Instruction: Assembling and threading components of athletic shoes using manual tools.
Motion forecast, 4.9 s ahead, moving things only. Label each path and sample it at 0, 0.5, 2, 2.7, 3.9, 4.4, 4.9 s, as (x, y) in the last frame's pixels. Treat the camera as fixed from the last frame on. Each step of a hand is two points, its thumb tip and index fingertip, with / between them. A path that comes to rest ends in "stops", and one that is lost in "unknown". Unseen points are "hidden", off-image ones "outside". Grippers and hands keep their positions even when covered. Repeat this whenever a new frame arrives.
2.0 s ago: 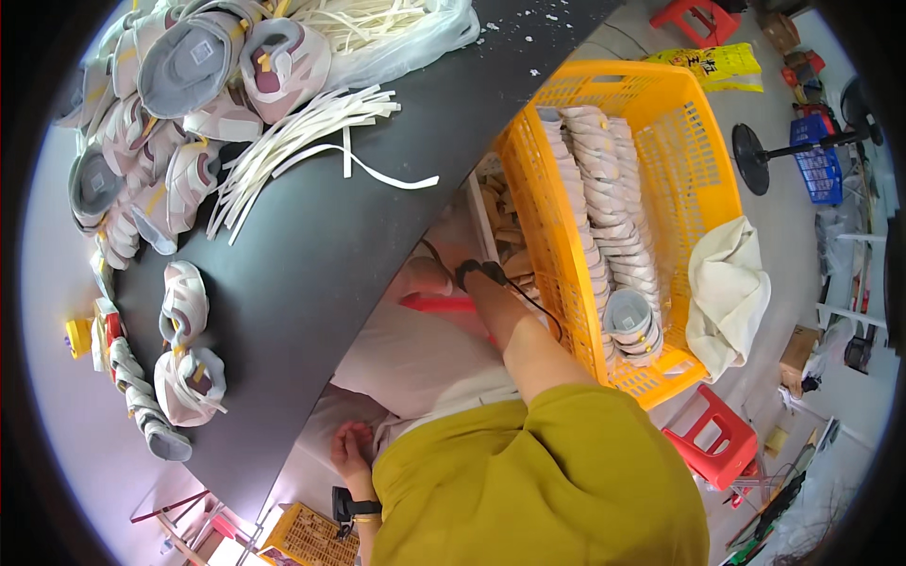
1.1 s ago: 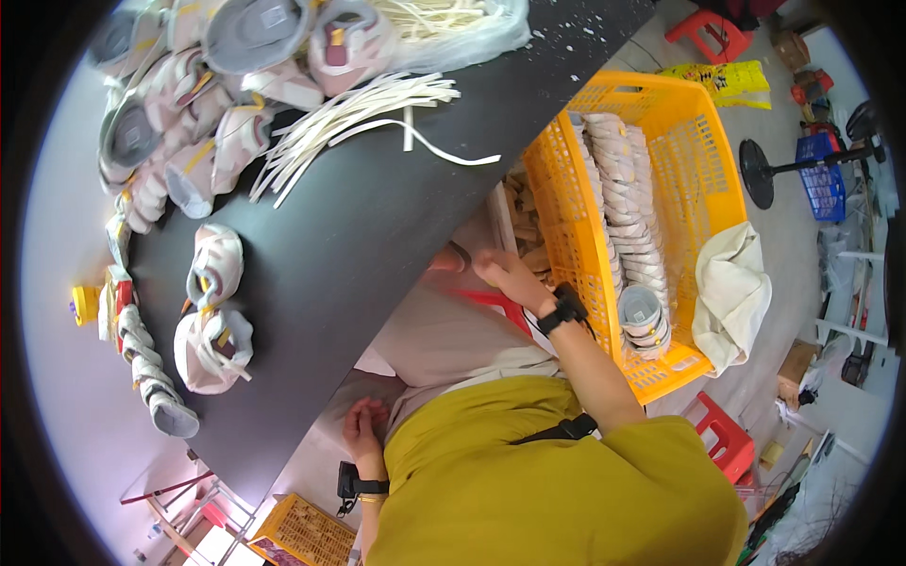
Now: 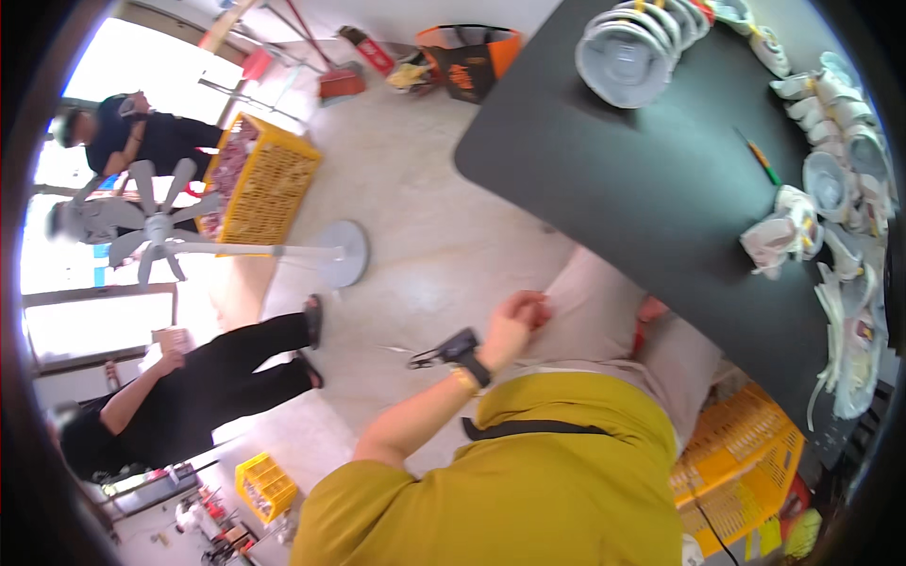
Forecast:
yellow spray bottle with pink cap: (801, 535) (790, 538) (706, 475) (667, 423) (726, 452) (701, 406) (671, 357)
left hand: (532, 304)/(544, 299) (558, 300)/(566, 295) (658, 394)/(672, 331) (677, 446)/(681, 418) (749, 500)/(738, 469) outside (710, 439)/(702, 402)
right hand: (750, 519)/(750, 498) (756, 543)/(755, 516) (673, 516)/(678, 464) (652, 398)/(648, 365) (621, 347)/(618, 336) (596, 332)/(593, 323) (609, 302)/(605, 295)

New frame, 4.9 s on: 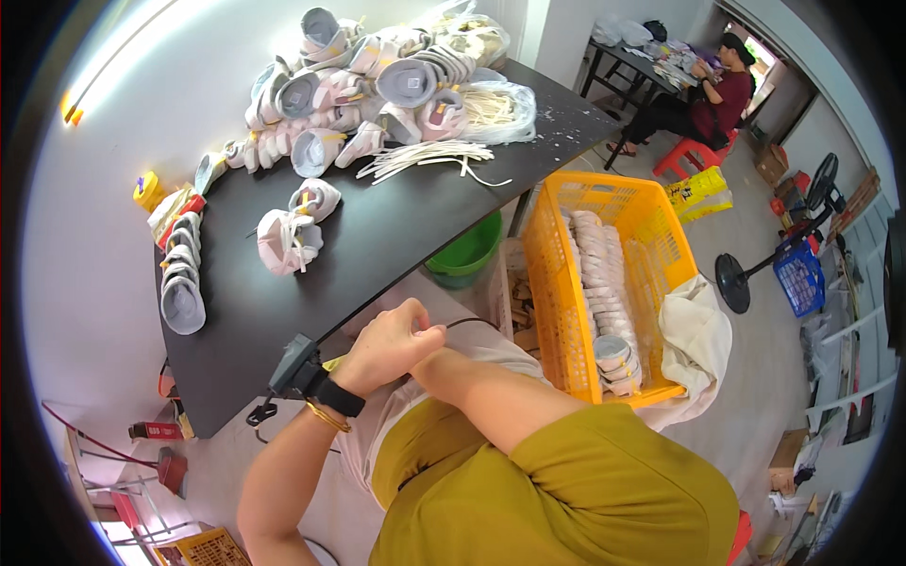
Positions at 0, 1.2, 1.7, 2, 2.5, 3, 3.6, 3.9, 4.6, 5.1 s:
yellow spray bottle with pink cap: (340, 362) (457, 548) (363, 517) (336, 473) (213, 472) (168, 150) (183, 155) (186, 165) (171, 171) (171, 171)
left hand: (442, 329)/(420, 329) (464, 511)/(451, 513) (357, 489)/(345, 496) (333, 437)/(316, 441) (223, 470)/(191, 434) (292, 442)/(289, 427) (334, 382)/(335, 381) (337, 379)/(337, 379) (333, 389)/(333, 388) (328, 397)/(327, 396)
right hand: (364, 379)/(362, 379) (422, 339)/(421, 337) (384, 370)/(385, 371) (382, 399)/(376, 401) (284, 449)/(257, 415) (187, 156)/(193, 145) (179, 162)/(182, 160) (189, 170)/(198, 172) (240, 115)/(241, 128) (332, 213)/(329, 214)

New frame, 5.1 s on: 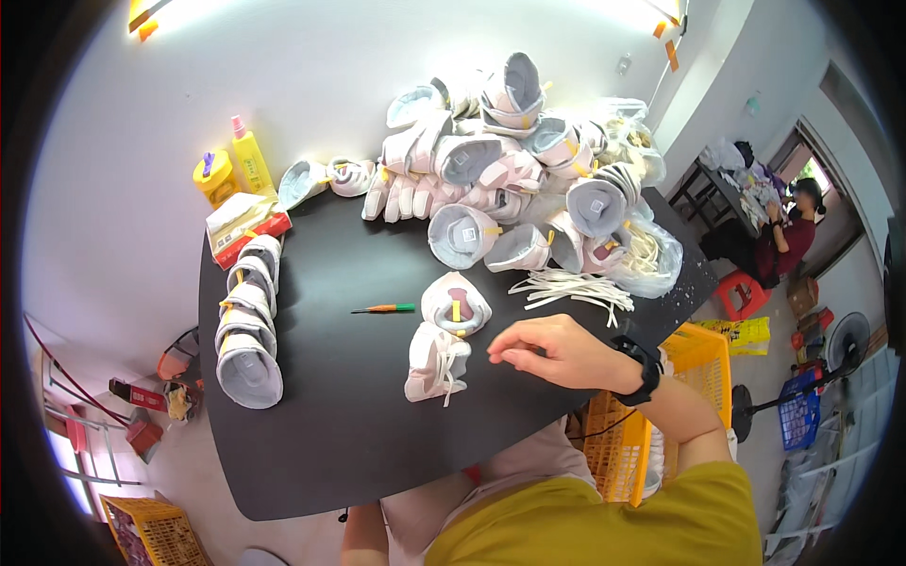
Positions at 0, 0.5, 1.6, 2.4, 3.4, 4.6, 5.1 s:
white and pink laced shoe upper: (437, 362) (437, 362) (483, 436) (466, 430) (468, 439) (436, 432) (433, 433)
lacing awl with orange and green handle: (385, 308) (385, 308) hidden hidden (511, 447) (484, 457) (478, 457)
left hand: (358, 453)/(355, 450) (373, 486)/(374, 483) (452, 465)/(445, 448) (445, 458)/(450, 444) (473, 471)/(467, 451) (450, 466)/(431, 449) (443, 465)/(429, 451)
right hand: (507, 357)/(496, 350) (392, 300)/(383, 286) (486, 419)/(476, 410) (476, 436)/(458, 389) (508, 459)/(508, 449) (492, 464)/(491, 463) (485, 462)/(485, 464)

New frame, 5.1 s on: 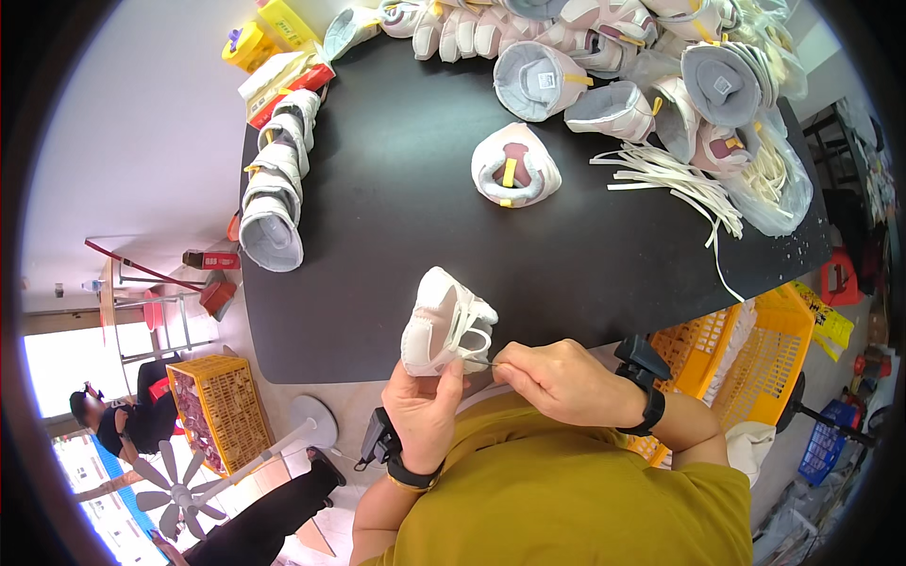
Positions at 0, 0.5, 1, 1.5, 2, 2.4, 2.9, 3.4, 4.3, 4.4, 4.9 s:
white and pink laced shoe upper: (446, 325) (454, 317) (445, 315) (440, 315) (443, 315) (447, 314) (452, 315) (468, 330) (513, 372) (502, 352) (470, 310)
lacing awl with orange and green handle: (495, 365) hidden hidden hidden hidden hidden (526, 353) (507, 339) (501, 345) (529, 336) hidden
left hand: (454, 363)/(444, 343) (460, 352)/(462, 340) (453, 347)/(457, 335) (448, 343)/(448, 337) (440, 340)/(441, 330) (440, 337)/(441, 329) (434, 346)/(443, 332) (465, 358)/(475, 346) (476, 389)/(499, 378) (454, 362)/(482, 346) (447, 332)/(459, 302)
right hand: (502, 374)/(504, 374) (487, 359)/(499, 376) (480, 356)/(483, 354) (470, 351)/(472, 367) (465, 349)/(471, 361) (459, 344)/(464, 366) (506, 364)/(500, 358) (502, 351)/(506, 351) (540, 355)/(512, 343) (537, 345)/(521, 333) (507, 331)/(515, 313)

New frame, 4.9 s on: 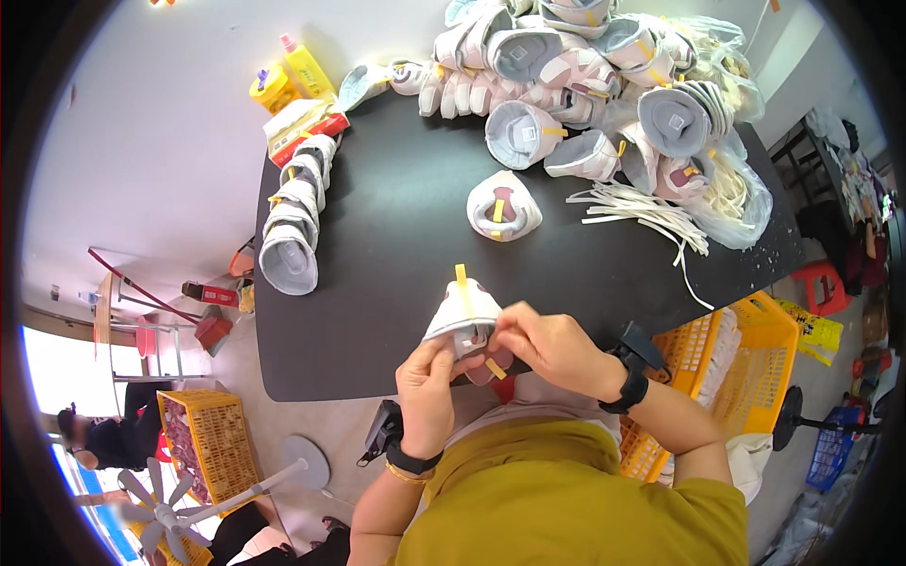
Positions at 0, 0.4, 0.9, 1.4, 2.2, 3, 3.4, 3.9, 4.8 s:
white and pink laced shoe upper: (467, 328) (472, 336) (469, 330) (468, 330) (472, 329) (468, 328) (470, 328) (482, 341) (460, 323)
left hand: (447, 349)/(457, 323) (445, 339)/(419, 294) (452, 342)/(434, 307) (460, 347)/(445, 308) (477, 345)/(449, 306) (466, 335)/(455, 318) (455, 331)/(463, 324) (459, 350)/(459, 317) (470, 340)/(461, 315)
right hand: (499, 344)/(506, 330) (503, 349)/(505, 341) (487, 347)/(487, 318) (483, 340)/(472, 313) (488, 341)/(483, 335) (490, 335)/(481, 321) (490, 345)/(477, 327) (513, 347)/(514, 301) (513, 326)/(508, 313)

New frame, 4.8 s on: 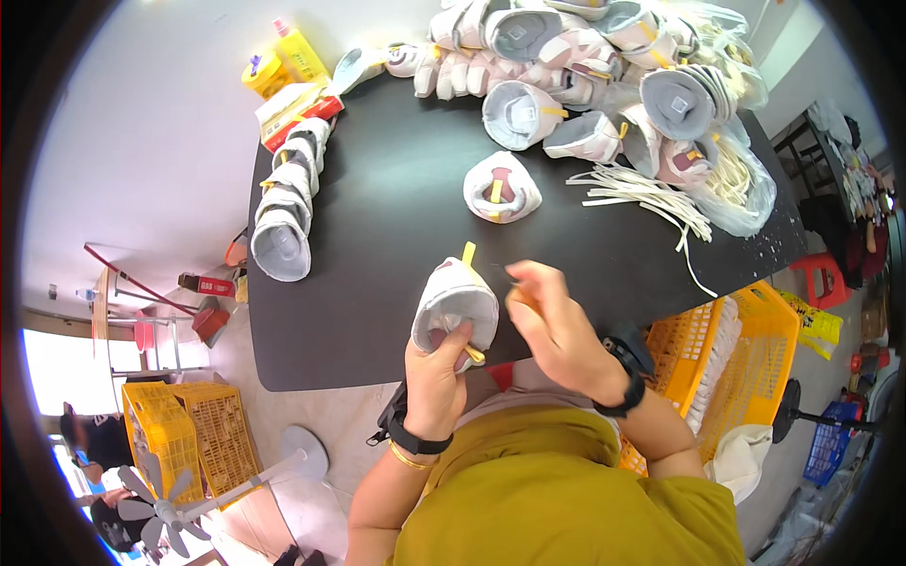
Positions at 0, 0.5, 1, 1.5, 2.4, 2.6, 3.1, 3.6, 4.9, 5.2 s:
white and pink laced shoe upper: (456, 308) (464, 303) (471, 306) (459, 305) (467, 289) (463, 292) (465, 295) (482, 350) (296, 331) (276, 241)
lacing awl with orange and green handle: (521, 296) (486, 320) hidden hidden hidden hidden hidden hidden (366, 405) (440, 355)
left hand: (466, 325)/(456, 300) (477, 327)/(463, 302) (467, 330)/(465, 306) (462, 322)/(455, 296) (471, 302)/(471, 285) (468, 304)/(468, 284) (436, 299)/(465, 288) (459, 360)/(458, 342) (283, 324)/(280, 309) (263, 236)/(258, 239)
right hand: (511, 311)/(505, 297) (507, 339)/(494, 316) (506, 323)/(486, 299) (491, 321)/(475, 301) (499, 313)/(484, 287) (494, 321)/(480, 294) (521, 377)/(507, 363) (513, 330)/(510, 328) (368, 399)/(347, 384) (438, 352)/(429, 336)

